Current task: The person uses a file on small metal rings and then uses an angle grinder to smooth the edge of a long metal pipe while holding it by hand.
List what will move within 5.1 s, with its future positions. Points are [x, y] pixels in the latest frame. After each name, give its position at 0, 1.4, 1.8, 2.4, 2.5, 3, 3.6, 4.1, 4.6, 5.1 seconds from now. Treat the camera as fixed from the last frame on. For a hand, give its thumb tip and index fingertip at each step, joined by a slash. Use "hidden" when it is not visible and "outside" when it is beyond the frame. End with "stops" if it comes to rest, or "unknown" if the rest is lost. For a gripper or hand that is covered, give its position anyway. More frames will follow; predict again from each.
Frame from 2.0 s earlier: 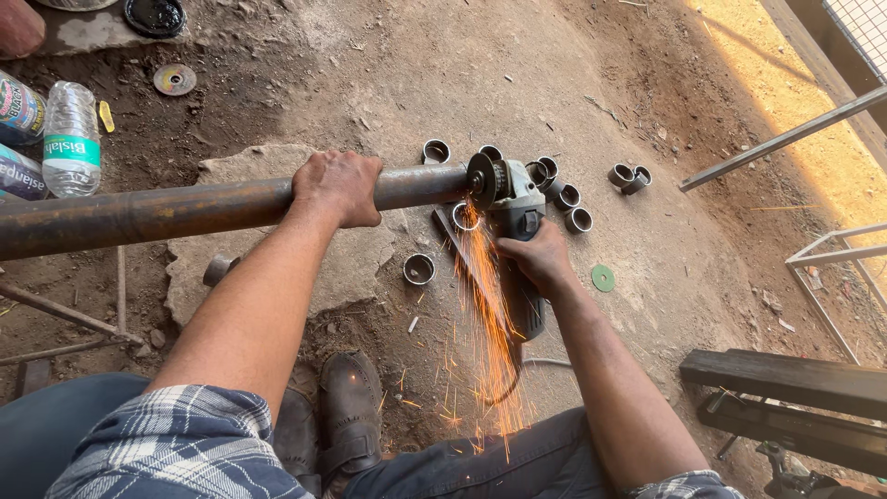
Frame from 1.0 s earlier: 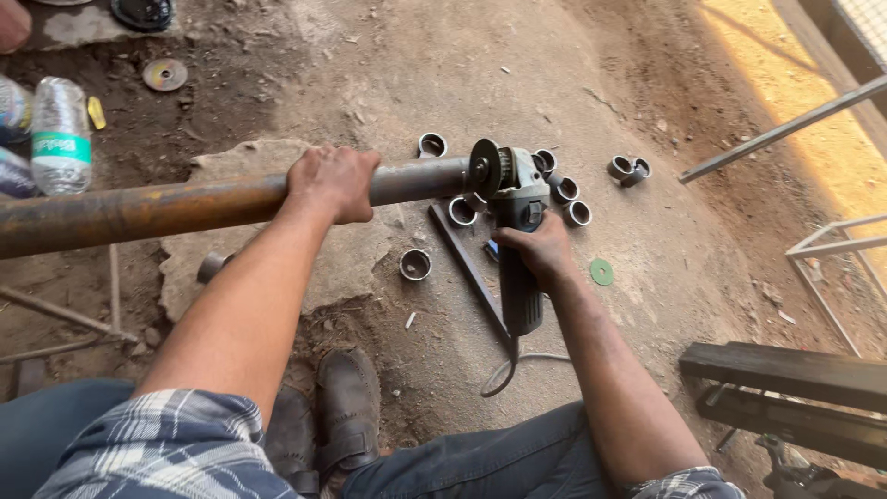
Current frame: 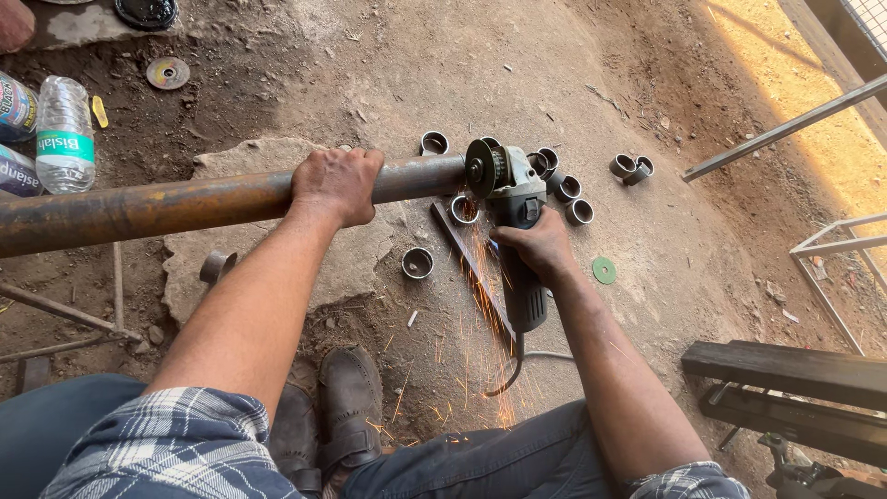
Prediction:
left hand: [358, 198]/[365, 170] [360, 199]/[366, 170] [359, 198]/[366, 171] [360, 199]/[364, 172] [357, 196]/[364, 171] [347, 196]/[356, 181] [340, 191]/[352, 180] [353, 177]/[356, 168] [353, 183]/[357, 169] [352, 186]/[356, 170]

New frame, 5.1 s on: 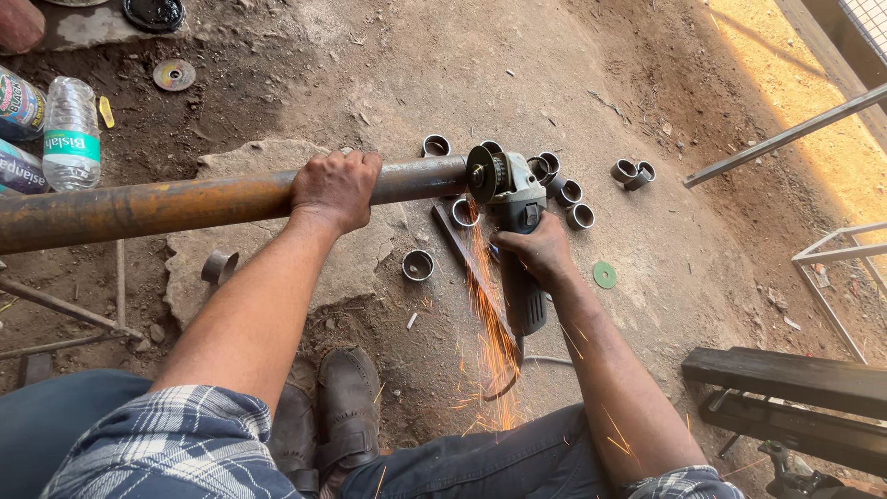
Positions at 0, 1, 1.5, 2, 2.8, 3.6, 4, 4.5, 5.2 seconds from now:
left hand: [354, 188]/[358, 171] [355, 188]/[360, 173] [354, 193]/[360, 173] [348, 195]/[357, 179] [358, 209]/[363, 178] stops

